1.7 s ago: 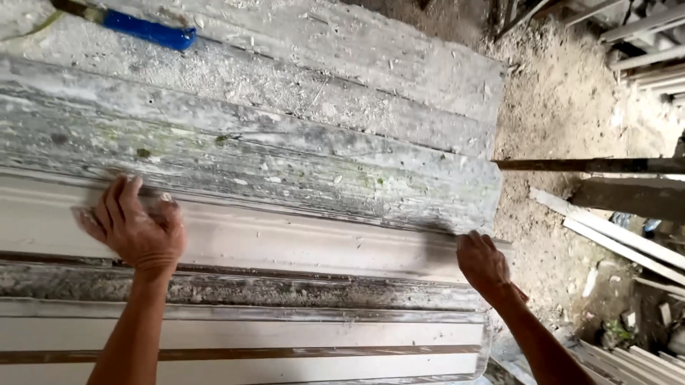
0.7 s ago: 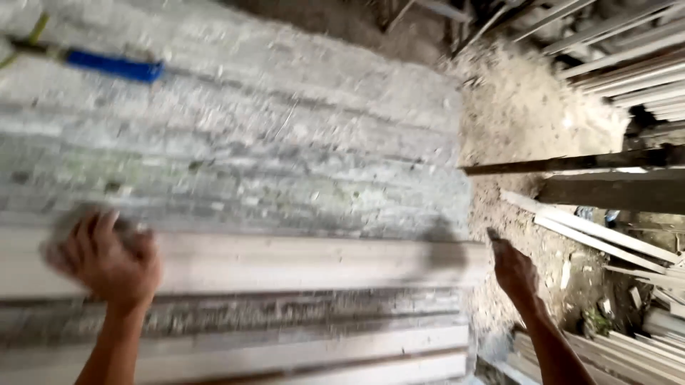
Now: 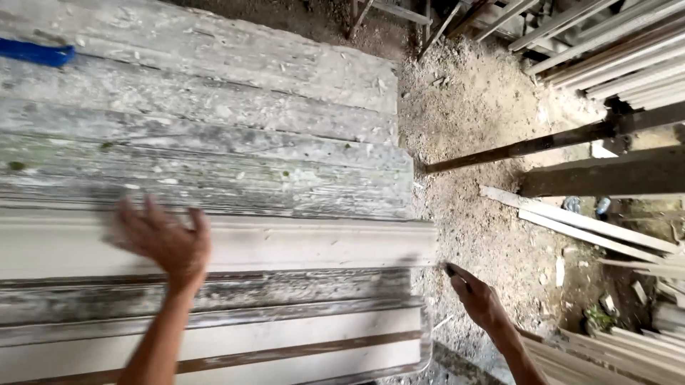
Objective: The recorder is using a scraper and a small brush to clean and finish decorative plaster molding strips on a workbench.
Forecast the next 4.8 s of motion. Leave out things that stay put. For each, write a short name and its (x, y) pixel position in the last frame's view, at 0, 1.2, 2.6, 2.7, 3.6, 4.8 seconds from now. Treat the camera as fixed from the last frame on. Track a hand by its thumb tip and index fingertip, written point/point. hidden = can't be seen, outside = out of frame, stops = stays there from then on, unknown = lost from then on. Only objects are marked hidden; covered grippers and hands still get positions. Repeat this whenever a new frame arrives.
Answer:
small scraper with red-tipped wooden handle: (458, 278) (444, 228) (422, 220) (420, 220) (389, 220) (374, 220)
left hand: (190, 206)/(141, 192) (322, 218)/(282, 228) (313, 231)/(282, 256) (315, 230)/(283, 256) (315, 236)/(286, 257) (320, 237)/(290, 257)
right hand: (458, 276)/(454, 265) (446, 232)/(433, 226) (428, 224)/(411, 218) (426, 225)/(409, 219) (384, 222)/(366, 219) (378, 225)/(362, 217)

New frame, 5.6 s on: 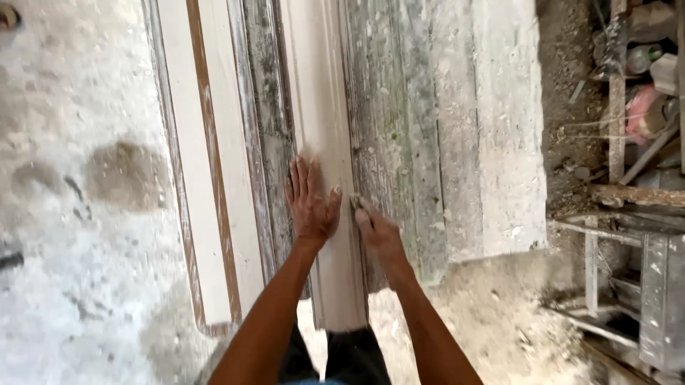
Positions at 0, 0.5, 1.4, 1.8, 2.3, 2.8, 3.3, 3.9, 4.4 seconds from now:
small scraper with red-tipped wooden handle: (362, 213) (357, 189) (370, 164) (362, 53) (350, 80) (359, 230) (339, 110) (351, 146) (338, 73)
left hand: (335, 194)/(311, 164) (339, 191)/(313, 161) (302, 196)/(315, 168) (291, 193)/(306, 166) outside outside outside outside outside
right hand: (361, 214)/(364, 200) (352, 130)/(351, 146) (363, 154)/(375, 167) (358, 52)/(361, 76) (344, 69)/(351, 95) (358, 216)/(360, 226) (340, 90)/(348, 83) (341, 134)/(352, 141) (327, 64)/(336, 75)

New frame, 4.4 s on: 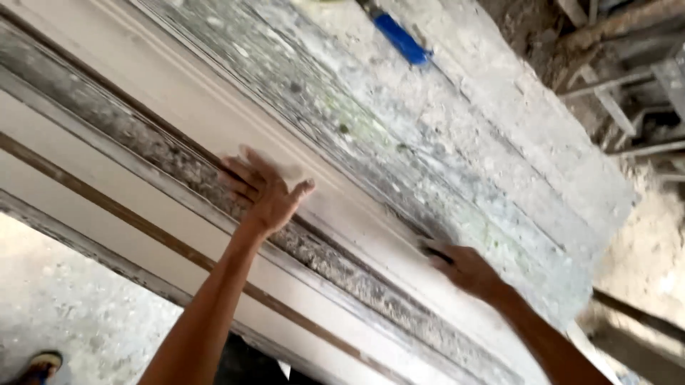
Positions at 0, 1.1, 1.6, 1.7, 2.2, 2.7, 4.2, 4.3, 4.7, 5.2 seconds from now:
small scraper with red-tipped wooden handle: (439, 255) (323, 157) (307, 150) (234, 91) (382, 218) outside outside outside outside outside
left hand: (314, 184)/(242, 155) (292, 171)/(237, 150) (174, 80)/(120, 64) (172, 79)/(118, 61) (159, 76)/(109, 58) (75, 18)/outside outside outside outside outside
right hand: (436, 264)/(426, 246) (295, 151)/(298, 142) (299, 159)/(305, 148) (210, 88)/(230, 97) (364, 208)/(366, 190) outside outside outside outside outside

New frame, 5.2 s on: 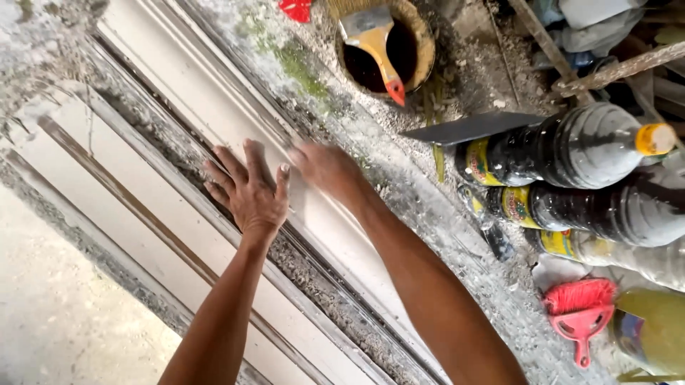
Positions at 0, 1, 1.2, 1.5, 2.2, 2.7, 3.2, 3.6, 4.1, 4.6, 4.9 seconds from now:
small scraper with red-tipped wooden handle: (306, 157) (277, 119) (389, 254) (297, 157) (286, 138) (238, 92) (187, 42) (196, 47) (252, 88) (294, 152) (175, 29)
left hand: (285, 168)/(245, 141) (244, 125)/(210, 100) (152, 12)/outside (143, 4)/outside (147, 15)/outside outside outside outside outside outside outside
right hand: (302, 165)/(306, 163) (261, 116)/(267, 111) (375, 251)/(376, 233) (294, 155)/(297, 138) (275, 140)/(281, 130) (218, 82)/(231, 77) (182, 43)/(191, 42) (181, 41)/(194, 43) (247, 82)/(250, 68) (280, 133)/(285, 118) (167, 13)/(181, 14)

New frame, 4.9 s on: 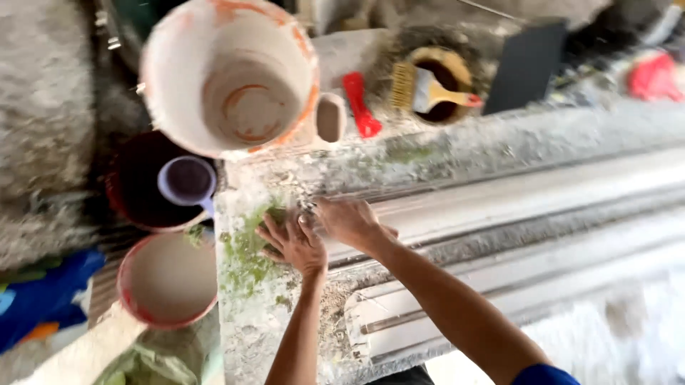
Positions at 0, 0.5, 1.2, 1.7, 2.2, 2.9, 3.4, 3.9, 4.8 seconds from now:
small scraper with red-tipped wooden handle: (340, 217) (376, 215) (479, 185) (511, 182) (588, 166) (515, 184) (649, 150) (680, 153) outside
left hand: (304, 221)/(293, 212) (307, 229)/(293, 212) (379, 206)/(367, 183) (368, 210)/(353, 187) (433, 197)/(428, 176) (512, 185)/(500, 164) unknown
right hand: (330, 215)/(328, 207) (399, 193)/(375, 200) (493, 163)/(481, 178) (530, 161)/(521, 167) (621, 145)/(590, 154) (545, 162)/(546, 166) (669, 131)/(659, 140) outside outside

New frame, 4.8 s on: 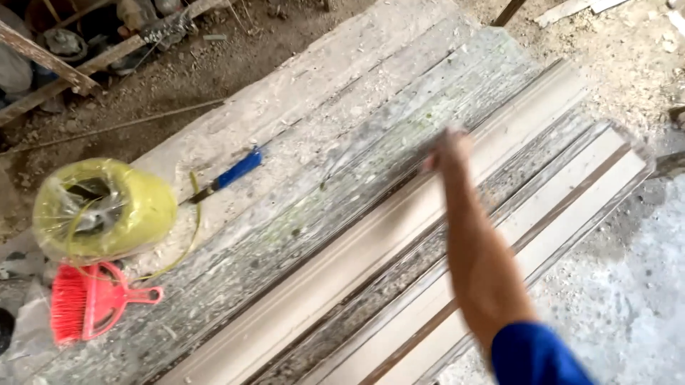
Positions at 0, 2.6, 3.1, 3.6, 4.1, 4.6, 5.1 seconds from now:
small scraper with red-tipped wooden handle: (437, 155) hidden outside outside stops

